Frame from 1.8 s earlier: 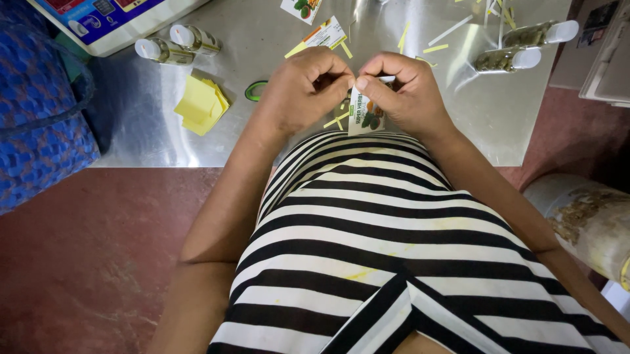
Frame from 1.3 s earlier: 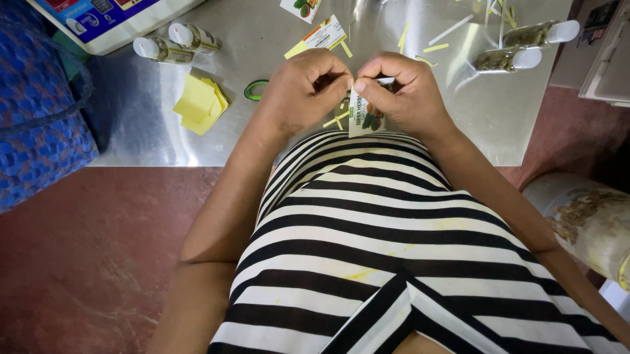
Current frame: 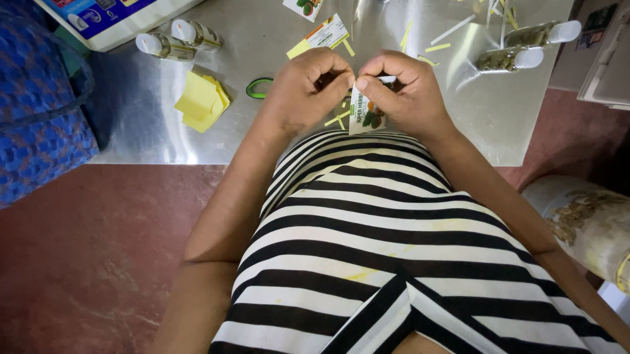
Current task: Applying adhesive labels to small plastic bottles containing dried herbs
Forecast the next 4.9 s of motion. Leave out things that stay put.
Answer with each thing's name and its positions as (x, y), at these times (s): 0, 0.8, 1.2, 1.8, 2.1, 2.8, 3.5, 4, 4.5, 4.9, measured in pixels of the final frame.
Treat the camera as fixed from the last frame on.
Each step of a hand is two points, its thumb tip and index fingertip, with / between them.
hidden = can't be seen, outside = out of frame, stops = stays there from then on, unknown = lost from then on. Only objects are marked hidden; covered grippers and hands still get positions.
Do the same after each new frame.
Super Herbs printed label: (367, 110) (359, 82) (360, 83) (359, 80) (358, 80) (354, 85) (352, 88) (356, 89) stops
left hand: (350, 78)/(347, 87) (348, 83)/(345, 85) (351, 81)/(344, 86) (352, 81)/(343, 86) (350, 83)/(346, 87) (346, 90)/(341, 92) (345, 88)/(341, 93) (348, 91)/(343, 92) (349, 93)/(344, 93) (353, 89)/(344, 94)

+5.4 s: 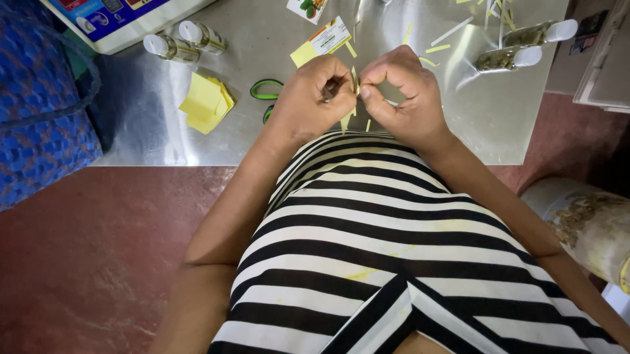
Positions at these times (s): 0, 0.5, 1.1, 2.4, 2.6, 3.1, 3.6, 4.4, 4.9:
Super Herbs printed label: (356, 87) (358, 83) (361, 85) (361, 100) (365, 102) (401, 99) (422, 95) (405, 95) (382, 84)
yellow label backing paper: (353, 79) (350, 77) (346, 74) (348, 84) (352, 86) (376, 102) (423, 81) (403, 78) hidden
small clear bottle of herbs: (507, 59) (507, 59) (507, 59) (507, 59) (507, 59) (507, 59) (507, 59) (491, 72) (441, 88)
left hand: (348, 92)/(344, 94) (352, 85)/(348, 89) (339, 74)/(332, 78) (353, 95)/(354, 88) (356, 94)/(346, 97) (376, 109)/(373, 107) (414, 97)/(406, 85) (394, 96)/(378, 100) (373, 81)/(366, 81)
right hand: (361, 85)/(367, 94) (362, 77)/(368, 87) (371, 74)/(372, 84) (358, 106)/(369, 87) (362, 113)/(381, 87) (379, 112)/(390, 82) (427, 116)/(448, 78) (480, 77)/(505, 66) (459, 101)/(441, 50)

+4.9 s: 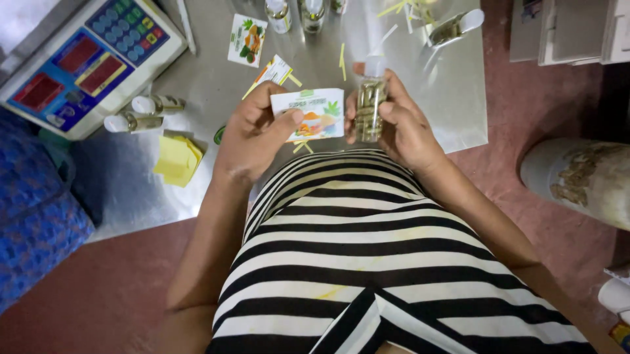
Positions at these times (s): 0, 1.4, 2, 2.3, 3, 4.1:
Super Herbs printed label: (309, 114) (288, 116) (312, 108) (293, 110) (302, 112) (312, 114)
small clear bottle of herbs: (370, 101) (432, 179) (446, 145) (398, 101) (370, 98) (380, 98)
left hand: (301, 113)/(294, 115) (285, 120)/(280, 119) (306, 107)/(298, 115) (289, 109)/(281, 115) (301, 111)/(294, 115) (302, 115)/(296, 112)
right hand: (382, 111)/(359, 69) (441, 179)/(429, 166) (479, 127)/(430, 118) (430, 74)/(374, 70) (388, 96)/(353, 78) (398, 94)/(360, 84)

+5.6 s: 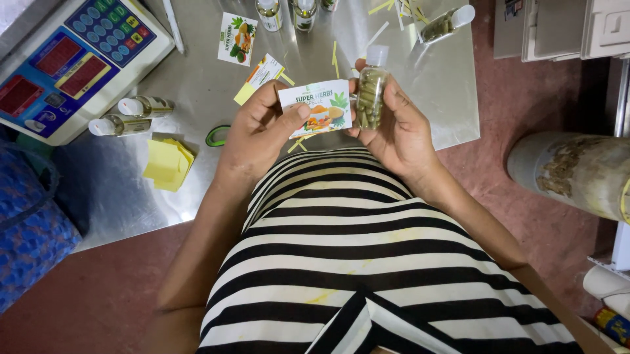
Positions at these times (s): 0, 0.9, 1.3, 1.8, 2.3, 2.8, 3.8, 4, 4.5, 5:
Super Herbs printed label: (316, 108) (304, 69) (306, 69) (308, 78) (322, 84) (324, 87) (319, 85) stops
small clear bottle of herbs: (371, 89) (359, 49) (366, 47) (365, 60) (365, 60) (360, 58) stops
left hand: (306, 109)/(300, 106) (292, 71)/(287, 68) (295, 68)/(278, 75) (297, 77)/(292, 73) (312, 86)/(307, 81) (316, 86)/(323, 71) (312, 83)/(302, 85) (311, 84)/(303, 82) (311, 86)/(310, 80) (310, 85)/(311, 78)
right hand: (387, 87)/(358, 64) (383, 41)/(349, 7) (378, 45)/(348, 8) (389, 42)/(344, 20) (383, 56)/(347, 21) (377, 56)/(354, 20) (370, 56)/(350, 26) (368, 58)/(347, 30) (372, 62)/(349, 24) (371, 64)/(349, 22)

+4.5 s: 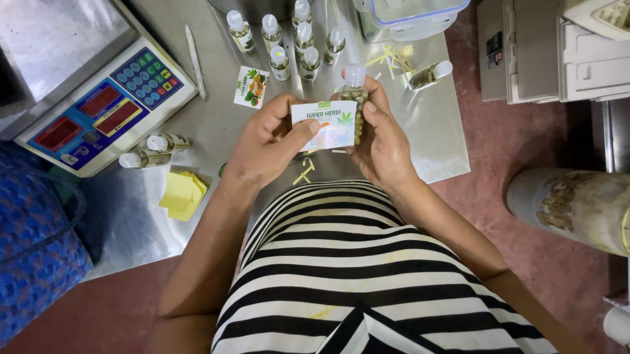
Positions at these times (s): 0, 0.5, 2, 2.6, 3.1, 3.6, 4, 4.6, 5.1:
left hand: (318, 125)/(316, 120) (317, 124)/(317, 119) (320, 122)/(319, 118) (320, 122)/(318, 120) (320, 121)/(318, 120) (317, 122)/(316, 120) (319, 121)/(320, 118) (320, 121)/(315, 117) (348, 140)/(331, 108)
right hand: (368, 106)/(348, 76) (367, 107)/(349, 75) (368, 107)/(349, 77) (367, 107)/(349, 77) (366, 105)/(349, 75) (367, 105)/(348, 75) (367, 105)/(348, 75) (345, 118)/(348, 75) (354, 110)/(350, 82)

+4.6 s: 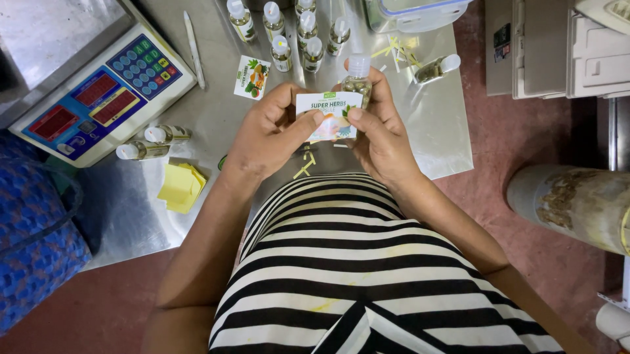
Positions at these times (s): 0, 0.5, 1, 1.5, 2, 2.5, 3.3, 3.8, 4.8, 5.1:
Super Herbs printed label: (329, 116) (326, 107) (319, 101) (315, 105) (332, 114) (328, 120) (316, 118) (325, 134) (324, 145) (322, 150)
yellow label backing paper: hidden (327, 82) hidden hidden hidden (307, 110) (257, 122) stops
small clear bottle of herbs: (356, 94) (355, 93) (346, 96) (341, 99) (342, 107) (337, 116) (332, 118) (332, 133) (328, 140) (328, 142)
left hand: (322, 115)/(318, 111) (351, 135)/(334, 101) (339, 137)/(330, 109) (332, 136)/(322, 112) (310, 133)/(316, 116) (310, 117)/(312, 117) (327, 148)/(320, 124) (324, 153)/(310, 126) (327, 160)/(318, 125) (325, 159)/(318, 127)
right hand: (348, 112)/(352, 67) (357, 104)/(354, 74) (364, 103)/(349, 84) (339, 114)/(339, 77) (338, 128)/(338, 73) (332, 132)/(331, 94) (329, 139)/(338, 99) (333, 143)/(331, 115) (334, 160)/(327, 126) (334, 162)/(335, 127)

